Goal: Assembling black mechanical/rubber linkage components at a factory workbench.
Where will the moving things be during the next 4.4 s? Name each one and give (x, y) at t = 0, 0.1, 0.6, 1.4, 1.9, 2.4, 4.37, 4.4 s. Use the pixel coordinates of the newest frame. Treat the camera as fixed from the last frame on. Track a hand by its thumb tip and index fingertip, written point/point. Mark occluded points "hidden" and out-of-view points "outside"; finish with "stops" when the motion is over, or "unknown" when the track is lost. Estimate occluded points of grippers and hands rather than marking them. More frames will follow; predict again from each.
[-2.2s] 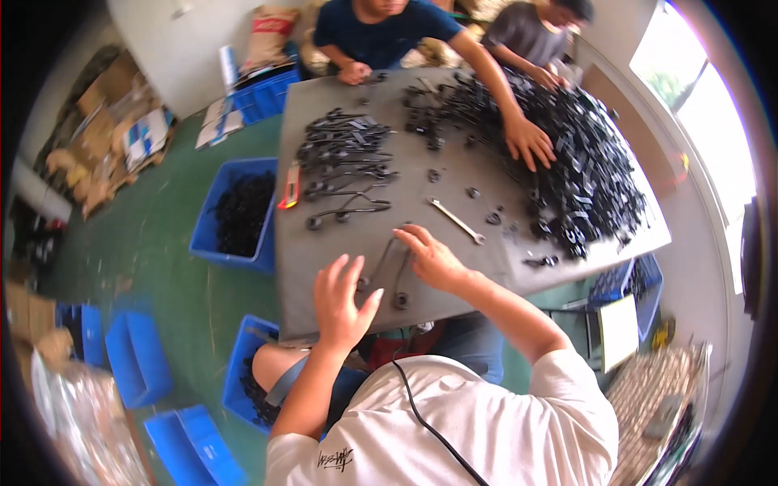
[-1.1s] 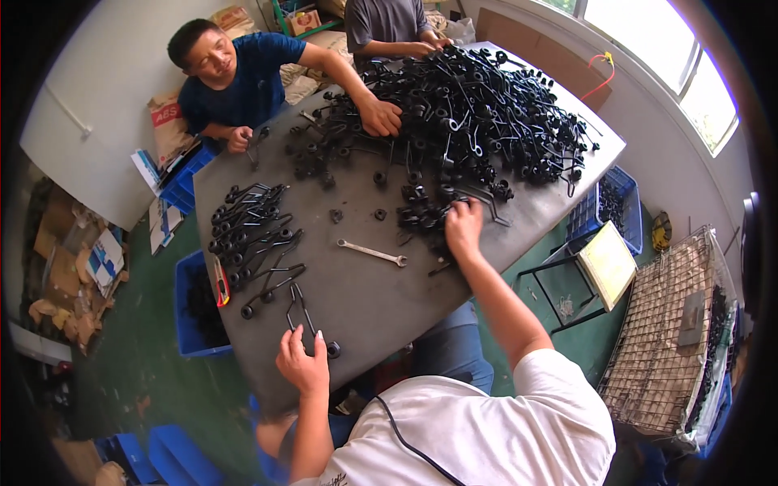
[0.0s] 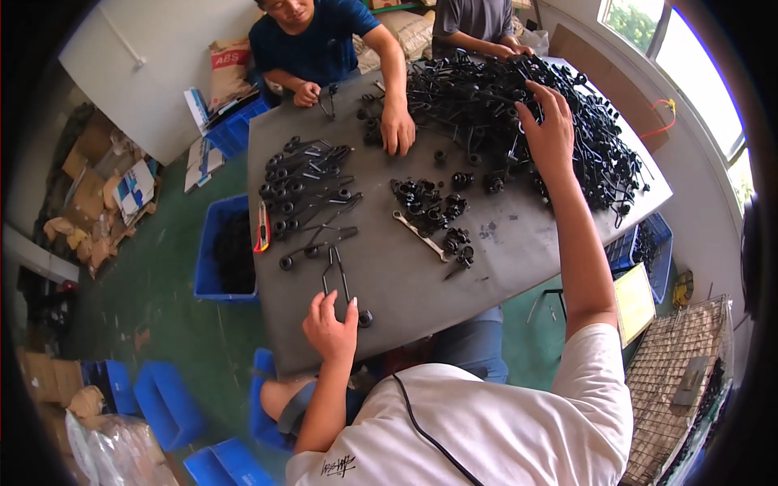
black V-shaped wire linkage: (336, 279) (335, 279) (340, 276) (324, 288) (324, 288) (324, 288) (369, 287) (372, 286)
black clamp bracket: (458, 247) (458, 247) (458, 247) (406, 284) (398, 282) (397, 276) (380, 271) (376, 272)
left hand: (352, 303)/(332, 293) (352, 303)/(332, 293) (357, 299)/(334, 285) (393, 300)/(373, 276) (400, 289)/(396, 265) (394, 283)/(390, 261) (368, 306)/(356, 294) (375, 305)/(362, 293)
right hand: (516, 106)/(527, 86) (495, 144)/(498, 134) (453, 235)/(454, 223) (474, 245)/(476, 242) (414, 277)/(416, 272) (415, 277)/(412, 266) (399, 272)/(390, 253) (397, 272)/(387, 253)

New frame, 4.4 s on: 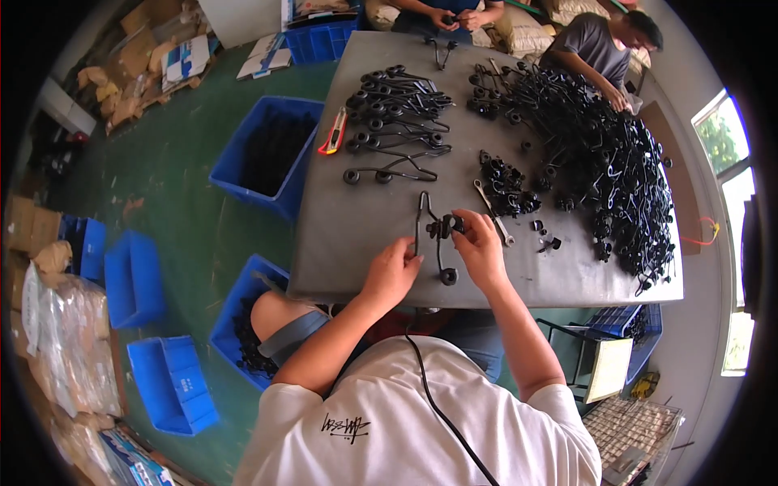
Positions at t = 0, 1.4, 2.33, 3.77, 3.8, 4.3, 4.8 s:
black clamp bracket: (445, 226) (426, 235) (428, 232) (428, 233) (428, 233) (436, 227) (436, 221)
left hand: (418, 258)/(411, 241) (419, 251)/(413, 234) (421, 249)/(424, 221) (423, 250)/(427, 220) (422, 250)/(427, 219) (420, 243)/(429, 213) (426, 234)/(412, 221)
right hand: (455, 235)/(455, 214) (437, 240)/(436, 219) (478, 234)/(481, 222) (444, 240)/(447, 232) (444, 239)/(447, 232) (445, 225)/(451, 222) (475, 235)/(479, 228)

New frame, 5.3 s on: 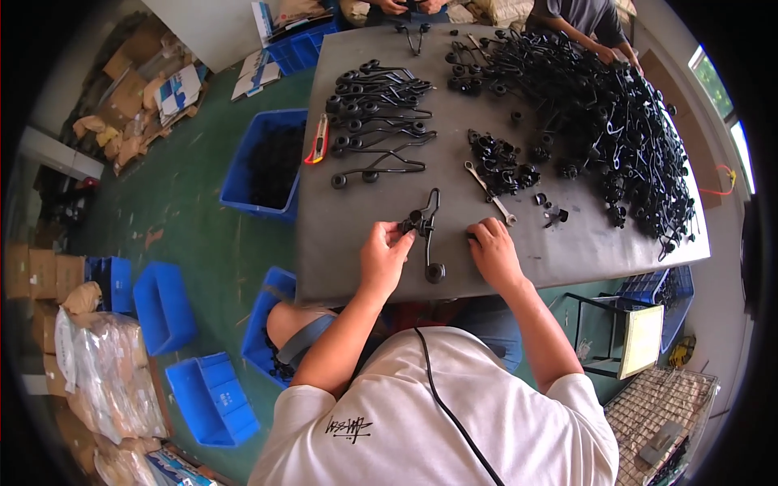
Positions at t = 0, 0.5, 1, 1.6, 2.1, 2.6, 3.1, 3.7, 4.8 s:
black V-shaped wire linkage: (424, 236) (439, 242) (431, 237) (436, 237) (437, 237) (437, 238) (439, 241) stops
black clamp bracket: (417, 222) (431, 227) (425, 224) (429, 223) (430, 225) (431, 225) (431, 227) stops
left hand: (412, 231)/(398, 226) (425, 235)/(416, 232) (418, 231)/(409, 229) (421, 232)/(411, 229) (422, 233)/(411, 230) (423, 233)/(411, 231) (424, 235)/(413, 232) stops
right hand: (473, 241)/(471, 229) (441, 242)/(442, 223) (495, 209)/(501, 199) (473, 228)/(471, 217) (478, 226)/(480, 212) (476, 245)/(479, 231) (451, 240)/(448, 229) (445, 245)/(448, 237) (453, 246)/(452, 238)

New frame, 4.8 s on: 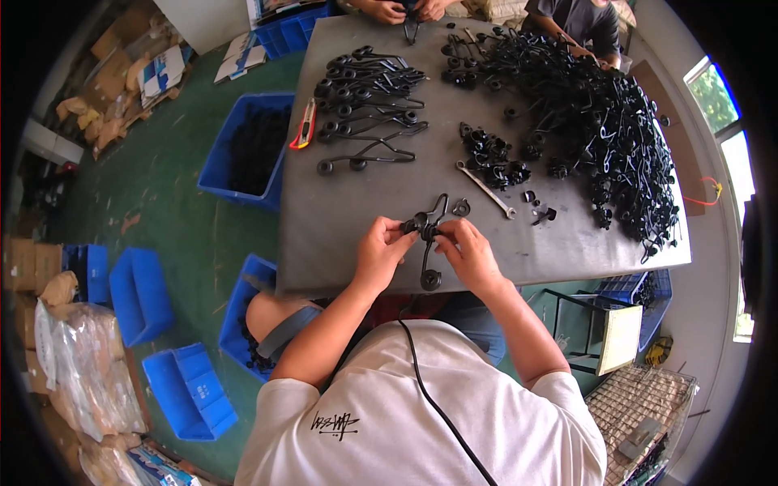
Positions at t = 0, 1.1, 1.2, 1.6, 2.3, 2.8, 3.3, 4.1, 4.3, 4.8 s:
black V-shaped wire linkage: (429, 239) (423, 235) (418, 229) (407, 221) (411, 219) (411, 222) (414, 223) (416, 222) (416, 220) (288, 262)
silver combination wrench: (485, 190) (485, 190) (485, 190) (485, 190) (464, 164) (476, 240) (463, 255) (476, 236) (446, 255) (451, 181)
black clamp bracket: (423, 226) (415, 227) (413, 224) (406, 216) (409, 212) (410, 215) (412, 217) (414, 216) (415, 214) (282, 260)
left hand: (415, 233)/(404, 229) (411, 236)/(397, 226) (407, 237)/(390, 226) (399, 229)/(381, 217) (402, 228)/(384, 216) (404, 230)/(384, 216) (403, 233)/(388, 218) (406, 234)/(391, 218) (404, 233)/(390, 216) (275, 271)/(254, 266)
right hand: (442, 241)/(442, 233) (434, 228)/(438, 247) (433, 227)/(432, 244) (488, 205)/(494, 199) (467, 178)/(468, 168) (463, 232)/(464, 225) (450, 247)/(451, 242) (456, 231)/(458, 227) (431, 244)/(435, 234) (448, 197)/(455, 189)

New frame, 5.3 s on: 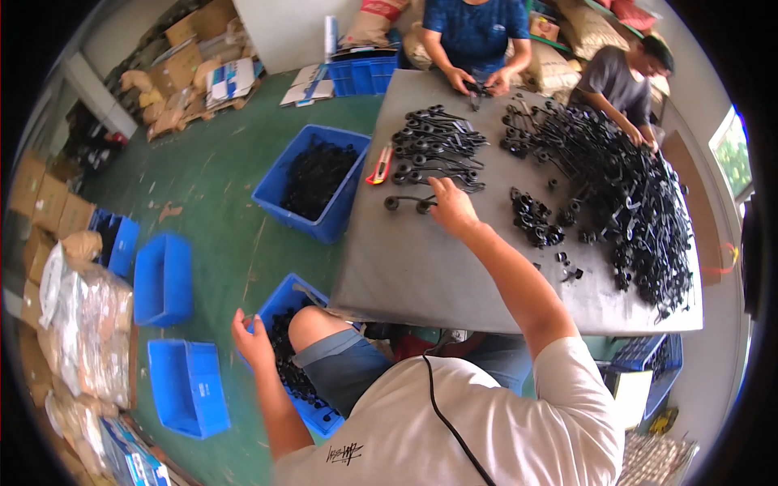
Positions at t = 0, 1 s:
black V-shaped wire linkage: (425, 202) (427, 266)
silver combination wrench: (511, 243) (541, 260)
left hand: (256, 320)/(237, 313) (429, 281)/(421, 255)
right hand: (432, 208)/(430, 179) (558, 278)/(557, 267)

